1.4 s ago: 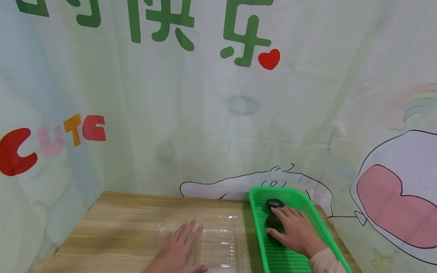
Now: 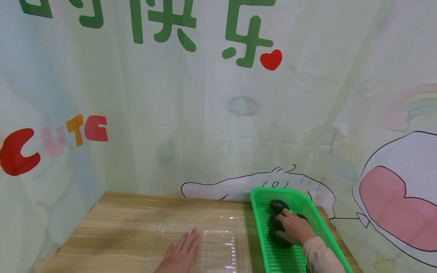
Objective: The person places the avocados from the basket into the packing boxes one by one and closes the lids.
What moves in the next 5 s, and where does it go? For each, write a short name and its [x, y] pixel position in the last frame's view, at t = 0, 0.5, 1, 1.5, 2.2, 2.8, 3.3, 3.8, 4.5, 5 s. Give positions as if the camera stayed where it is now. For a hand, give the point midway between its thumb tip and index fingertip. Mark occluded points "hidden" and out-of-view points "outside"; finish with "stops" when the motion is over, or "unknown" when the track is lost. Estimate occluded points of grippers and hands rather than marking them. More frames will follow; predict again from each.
dark avocado: [279, 238] [280, 238] [280, 240] [279, 242] [281, 239] [282, 232] [285, 228] [286, 227] [285, 230] [274, 231]
right hand: [267, 225] [269, 234] [268, 240] [267, 242] [269, 241] [272, 233] [274, 229] [274, 226] [271, 226] [262, 229]

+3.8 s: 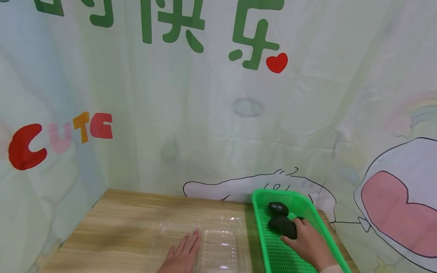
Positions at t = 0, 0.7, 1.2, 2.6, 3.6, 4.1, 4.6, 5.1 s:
dark avocado: [287, 229] [286, 231] [276, 233] [209, 257] [207, 262] stops
right hand: [276, 228] [273, 228] [264, 230] [200, 254] [222, 249] [254, 222] [262, 214] [266, 221]

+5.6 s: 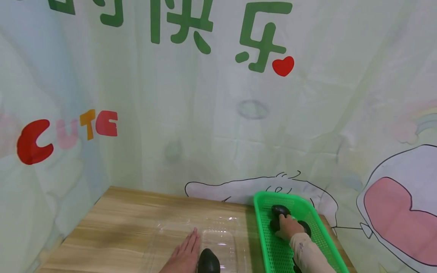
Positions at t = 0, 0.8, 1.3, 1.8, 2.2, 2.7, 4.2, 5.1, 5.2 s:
dark avocado: [277, 226] [277, 230] [281, 229] [284, 224] [280, 223] [271, 230] [227, 257] stops
right hand: [268, 226] [267, 229] [270, 227] [273, 222] [271, 222] [259, 229] [218, 256] stops

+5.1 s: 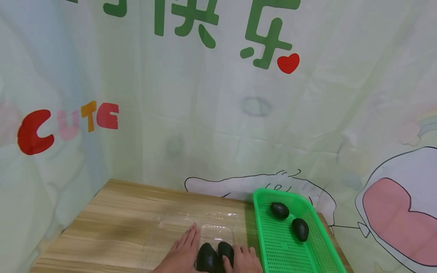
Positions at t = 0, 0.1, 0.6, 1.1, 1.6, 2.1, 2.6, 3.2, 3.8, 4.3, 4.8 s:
dark avocado: [300, 229] [300, 229] [300, 229] [300, 229] [298, 228] [297, 227] [297, 226] [295, 226] [294, 229] [292, 232] [287, 227]
right hand: [220, 251] [221, 251] [228, 244] [254, 226] [271, 222] [280, 213] [284, 219] [283, 224] [282, 226] [279, 226] [275, 219]

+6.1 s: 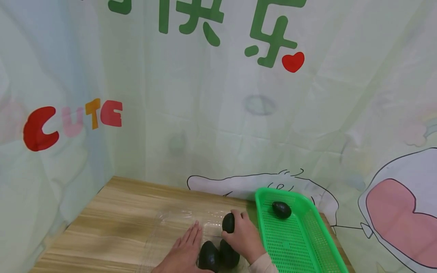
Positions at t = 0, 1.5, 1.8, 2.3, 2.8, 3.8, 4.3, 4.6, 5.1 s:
dark avocado: [229, 224] [210, 230] [210, 230] [213, 231] [217, 229] stops
right hand: [219, 219] [202, 224] [203, 223] [216, 222] [239, 213] [265, 202] [268, 205] [268, 208] [267, 209]

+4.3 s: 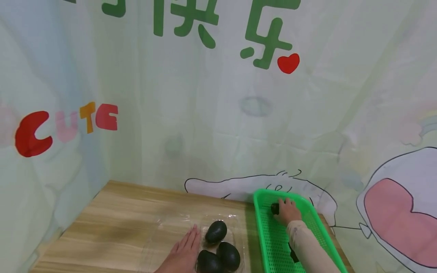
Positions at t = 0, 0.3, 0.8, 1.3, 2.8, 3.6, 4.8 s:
dark avocado: [277, 209] [277, 211] [276, 213] [275, 215] [273, 217] [266, 215] [241, 220]
right hand: [267, 207] [267, 209] [266, 210] [266, 214] [265, 215] [257, 213] [233, 218]

